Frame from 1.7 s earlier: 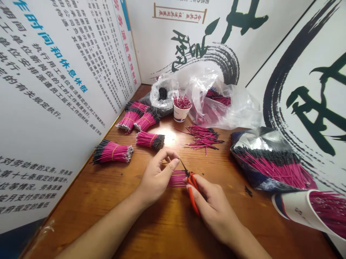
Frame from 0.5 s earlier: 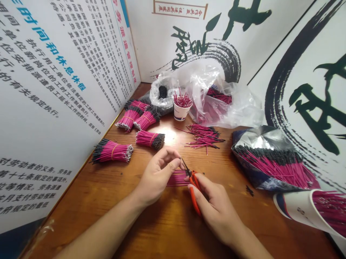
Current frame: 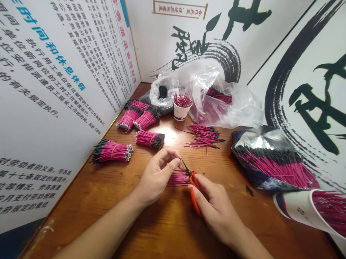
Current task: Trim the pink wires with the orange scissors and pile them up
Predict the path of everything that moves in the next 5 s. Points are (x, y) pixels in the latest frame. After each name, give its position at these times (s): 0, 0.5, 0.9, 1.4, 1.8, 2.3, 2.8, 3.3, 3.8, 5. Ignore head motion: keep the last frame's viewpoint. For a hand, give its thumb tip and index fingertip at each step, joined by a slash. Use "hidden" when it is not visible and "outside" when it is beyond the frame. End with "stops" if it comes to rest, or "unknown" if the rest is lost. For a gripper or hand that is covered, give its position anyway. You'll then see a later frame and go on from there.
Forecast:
orange-handled scissors: (192, 183) (193, 183) (195, 181) (194, 181) (202, 171) (208, 165) (207, 163) (207, 164) (193, 159) (212, 149)
small bunch of loose pink wires: (179, 178) (179, 178) (179, 178) (179, 178) (179, 178) (179, 178) (183, 188) (172, 174) (175, 177) (178, 175)
left hand: (184, 159)/(180, 161) (184, 159)/(180, 161) (180, 154)/(179, 158) (180, 154)/(179, 158) (183, 166)/(187, 167) (170, 171)/(177, 171) (184, 183)/(184, 176) (173, 170)/(175, 167) (173, 170)/(175, 169) (173, 169)/(176, 173)
right hand: (189, 186)/(191, 197) (189, 187)/(190, 198) (191, 183)/(193, 194) (191, 184)/(193, 195) (199, 173)/(195, 177) (205, 167)/(202, 168) (205, 167)/(202, 169) (205, 165)/(201, 166) (193, 164)/(191, 157) (212, 152)/(211, 147)

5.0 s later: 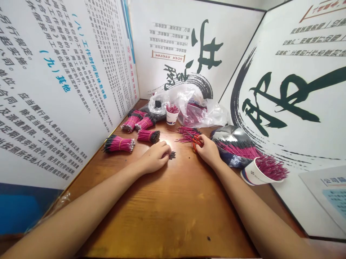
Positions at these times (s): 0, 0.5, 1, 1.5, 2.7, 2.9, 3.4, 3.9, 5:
orange-handled scissors: (195, 142) (192, 139) (194, 138) (186, 145) stops
short banded bundle of pink wires: (148, 136) (148, 136) (148, 136) (148, 136) (150, 137) (154, 141) stops
thick banded bundle of pink wires: (119, 145) (119, 145) (119, 145) (119, 145) (119, 145) (119, 145) (119, 145) (124, 141) (120, 127)
left hand: (166, 154)/(169, 157) (167, 155)/(169, 158) (167, 155)/(169, 156) (168, 156)/(172, 156) (148, 141)/(152, 133) (154, 145)/(154, 139) (140, 148)/(143, 137) (127, 147)/(124, 145) (126, 124)/(122, 122)
right hand: (196, 144)/(195, 141) (194, 142)/(193, 138) (195, 140)/(192, 139) (186, 147)/(183, 143) stops

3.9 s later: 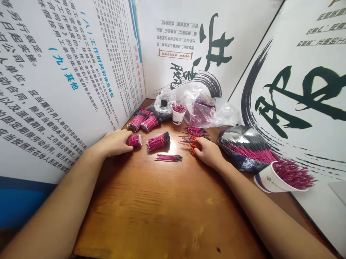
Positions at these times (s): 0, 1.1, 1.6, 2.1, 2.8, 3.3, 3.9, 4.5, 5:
short banded bundle of pink wires: (158, 142) (158, 142) (158, 142) (158, 142) (163, 140) (163, 134) (157, 129) stops
thick banded bundle of pink wires: (130, 140) (126, 126) (128, 123) (145, 110) (144, 114) stops
left hand: (132, 146)/(130, 144) (132, 123)/(128, 121) (133, 121)/(130, 119) (151, 116)/(143, 111) (170, 141)/(172, 134) (167, 140)/(165, 131) (180, 142)/(183, 136) (181, 141)/(180, 145) (180, 139)/(180, 143)

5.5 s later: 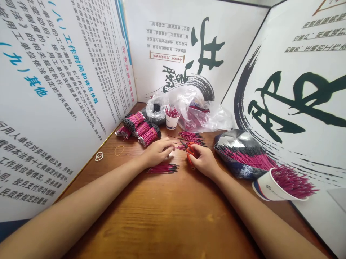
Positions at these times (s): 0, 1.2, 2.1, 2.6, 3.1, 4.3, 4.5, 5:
orange-handled scissors: (190, 151) (186, 153) (183, 158) stops
single pink wire: (177, 147) (180, 147) (173, 141) stops
left hand: (173, 148)/(174, 151) (176, 150)/(179, 151) (172, 142)/(172, 145) stops
right hand: (188, 154)/(191, 156) (186, 157)/(186, 157) (181, 159)/(184, 163) (181, 159)/(187, 165) stops

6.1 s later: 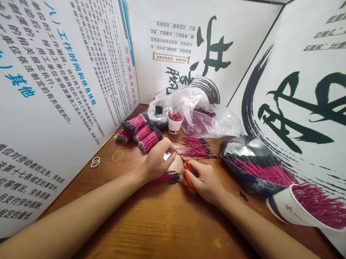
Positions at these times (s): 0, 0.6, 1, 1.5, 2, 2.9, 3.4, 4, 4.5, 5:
orange-handled scissors: (186, 168) (187, 168) (191, 167) (205, 154) (199, 154) (196, 156) (194, 166) stops
single pink wire: (175, 150) (176, 150) (179, 154) (182, 154) (181, 154) (181, 155) (185, 165) (183, 159) stops
left hand: (175, 152)/(173, 154) (175, 151)/(173, 154) (176, 154)/(172, 156) (175, 160)/(173, 164) (175, 160)/(172, 166) (175, 159)/(172, 165) (183, 171)/(181, 168) (176, 157)/(174, 162) (173, 152)/(173, 157) (172, 149)/(171, 155)
right hand: (184, 169)/(190, 177) (185, 168)/(193, 177) (186, 166)/(193, 175) (200, 153)/(202, 158) (201, 160)/(200, 157) (198, 161)/(197, 159) (194, 168)/(192, 169) (196, 169)/(193, 167) (192, 169)/(197, 171) (192, 169)/(196, 171)

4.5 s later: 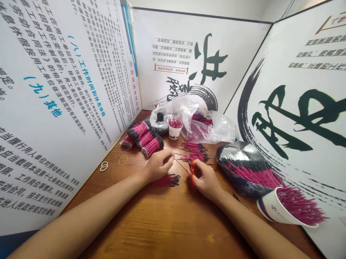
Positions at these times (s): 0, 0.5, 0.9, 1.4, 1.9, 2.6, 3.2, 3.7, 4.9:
orange-handled scissors: (192, 168) (192, 168) (192, 168) (190, 166) (188, 164) (182, 168) stops
single pink wire: (181, 165) (180, 163) (180, 163) (181, 161) (179, 155) (172, 151) stops
left hand: (174, 157)/(173, 162) (172, 155)/(171, 160) (172, 154)/(171, 159) (175, 158)/(176, 158) (174, 156)/(175, 159) (171, 151)/(172, 154) stops
right hand: (190, 173)/(194, 174) (190, 173)/(194, 174) (190, 173)/(193, 174) (188, 169)/(191, 169) (182, 164)/(187, 168) (178, 168)/(186, 173) stops

